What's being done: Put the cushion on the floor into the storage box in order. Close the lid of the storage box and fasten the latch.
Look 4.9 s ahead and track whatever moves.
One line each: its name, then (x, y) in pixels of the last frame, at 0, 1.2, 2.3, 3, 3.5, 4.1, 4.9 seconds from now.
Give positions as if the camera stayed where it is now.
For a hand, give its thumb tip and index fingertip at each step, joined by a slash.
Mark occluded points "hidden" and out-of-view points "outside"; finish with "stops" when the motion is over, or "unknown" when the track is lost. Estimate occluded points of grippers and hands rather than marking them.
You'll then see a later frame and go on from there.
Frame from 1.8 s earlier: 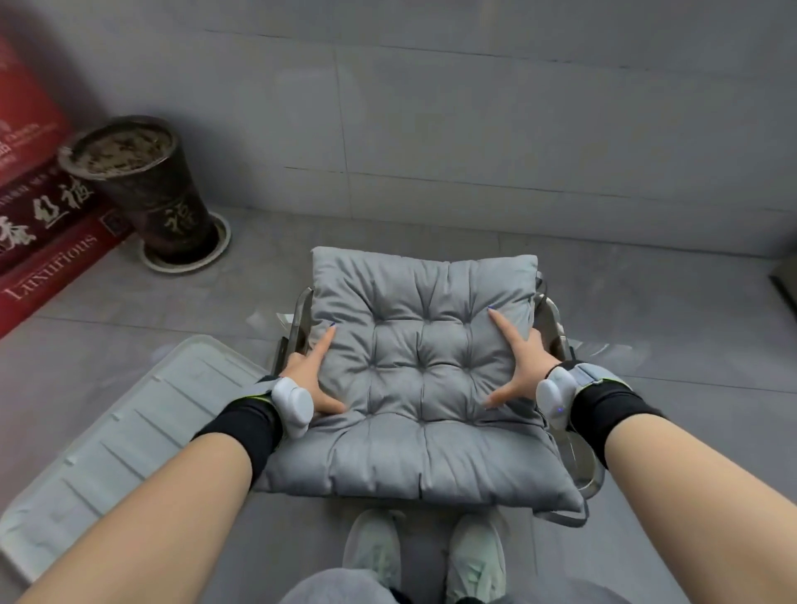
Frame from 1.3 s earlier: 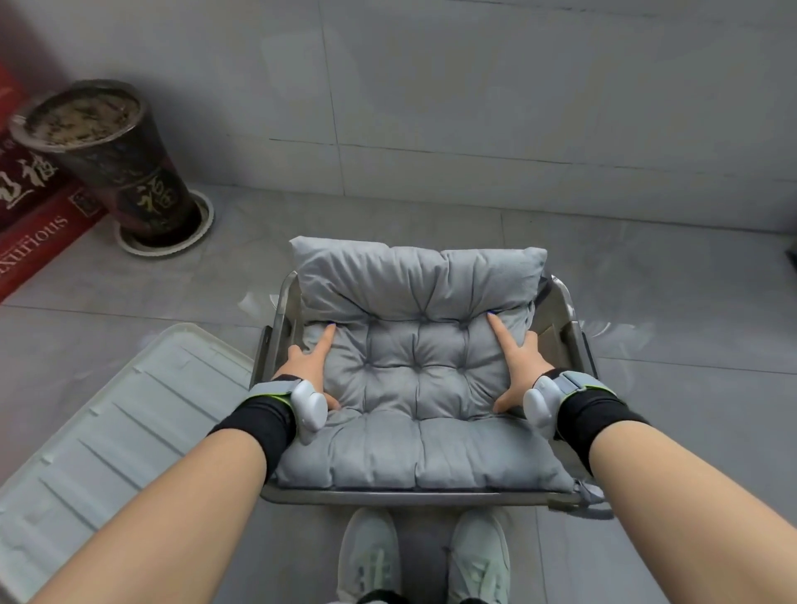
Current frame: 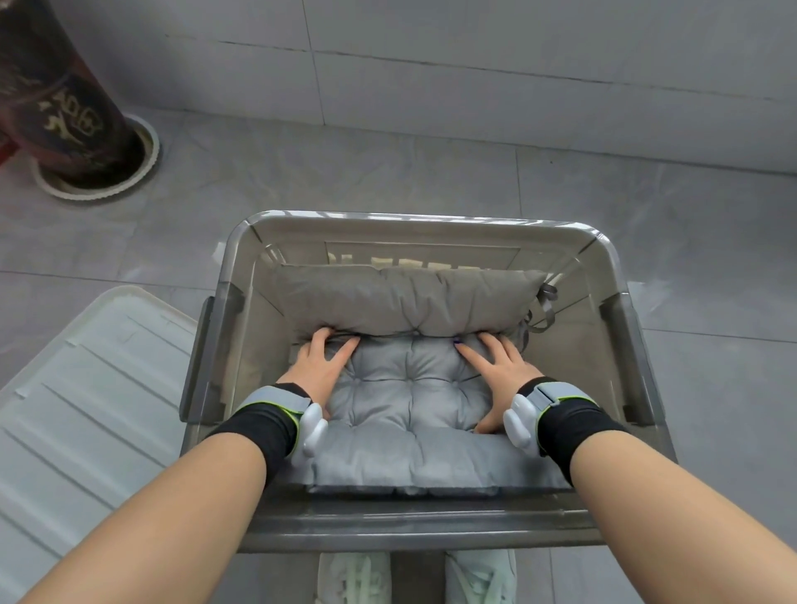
left hand: (327, 413)/(353, 333) (385, 463)/(392, 394) (362, 386)/(358, 300) (363, 373)/(356, 293) (273, 372)/(253, 282) outside outside
right hand: (476, 431)/(457, 339) (578, 454)/(571, 456) (477, 372)/(478, 310) (480, 334)/(485, 284) (437, 290)/(438, 235) (31, 393)/(53, 337) outside

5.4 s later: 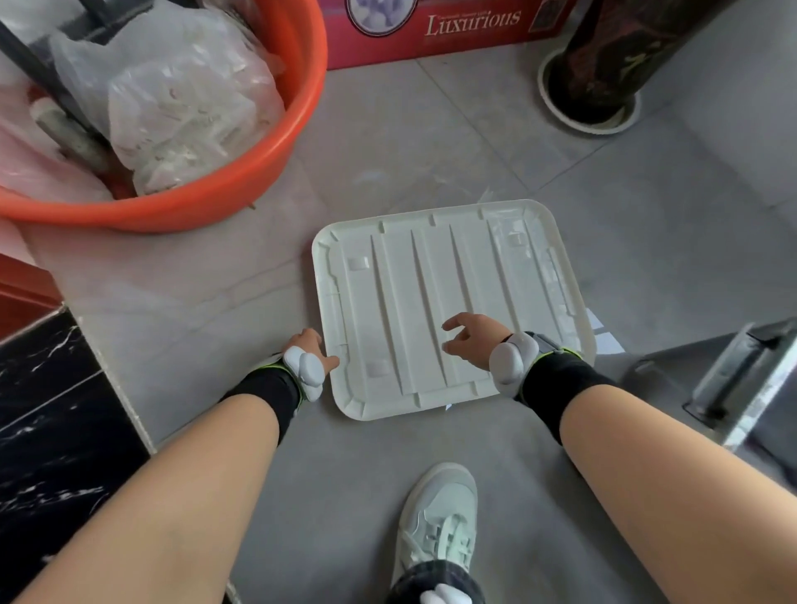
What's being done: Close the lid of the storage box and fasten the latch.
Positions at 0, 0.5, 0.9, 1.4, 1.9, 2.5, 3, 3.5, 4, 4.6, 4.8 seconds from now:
white ribbed plastic lid: (446, 306) (446, 307) (446, 300) (503, 258) (634, 256) (744, 277) outside outside outside outside outside
left hand: (335, 360)/(316, 345) (333, 362)/(332, 358) (347, 342)/(317, 323) (460, 241)/(417, 213) outside outside outside unknown
right hand: (445, 344)/(445, 328) (454, 348)/(454, 334) (468, 323)/(466, 306) (565, 223)/(556, 205) (769, 81)/(694, 169) outside unknown

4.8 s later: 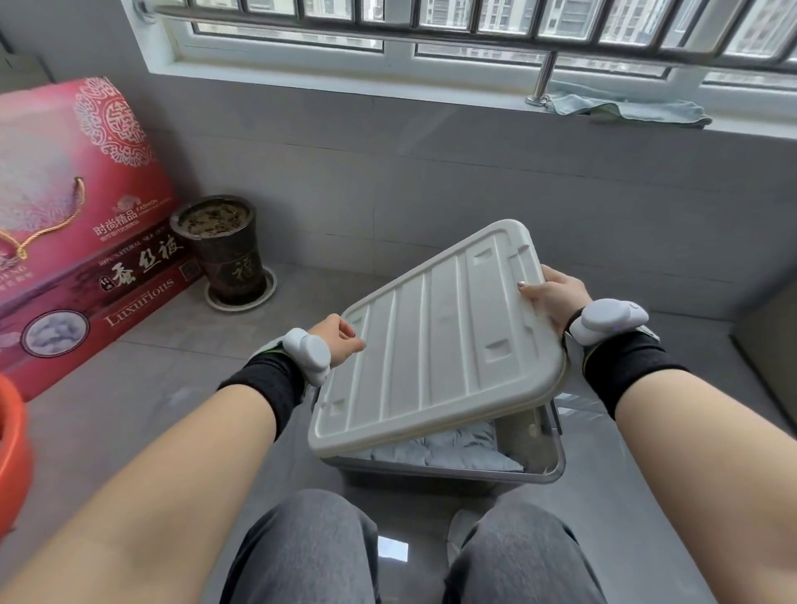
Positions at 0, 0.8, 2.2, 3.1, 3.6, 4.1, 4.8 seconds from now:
white ribbed plastic lid: (436, 345) (452, 373) (434, 395) stops
left hand: (362, 341)/(350, 334) (477, 397)/(462, 342) (512, 430)/(502, 370) (526, 437)/(517, 378) (525, 438)/(516, 379) (486, 398)/(485, 363) (344, 383)/(315, 361)
right hand: (520, 289)/(512, 271) (550, 353)/(549, 350) (536, 402)/(565, 389) (527, 396)/(540, 401) (531, 400)/(534, 400) (509, 378)/(529, 358) (403, 382)/(421, 341)

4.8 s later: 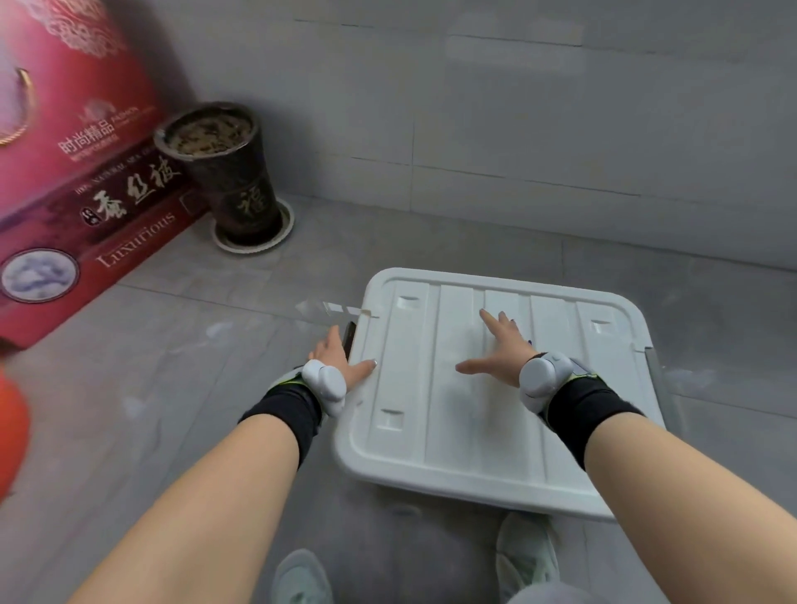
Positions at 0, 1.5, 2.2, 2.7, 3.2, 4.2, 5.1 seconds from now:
white ribbed plastic lid: (496, 389) (496, 389) (504, 384) (520, 333) (585, 203) (565, 183) (560, 193)
translucent gray storage box: (493, 408) (493, 408) (502, 405) (518, 356) (580, 229) (562, 198) (557, 208)
left hand: (374, 363)/(335, 329) (411, 362)/(354, 323) (424, 369)/(363, 313) (432, 322)/(371, 264) (490, 194)/(422, 141) (507, 173)/(461, 138) (506, 188)/(461, 155)
right hand: (457, 366)/(482, 308) (542, 368)/(567, 325) (586, 383)/(667, 362) (608, 334)/(689, 311) (674, 206)/(760, 186) (628, 190)/(679, 181) (622, 197)/(666, 189)

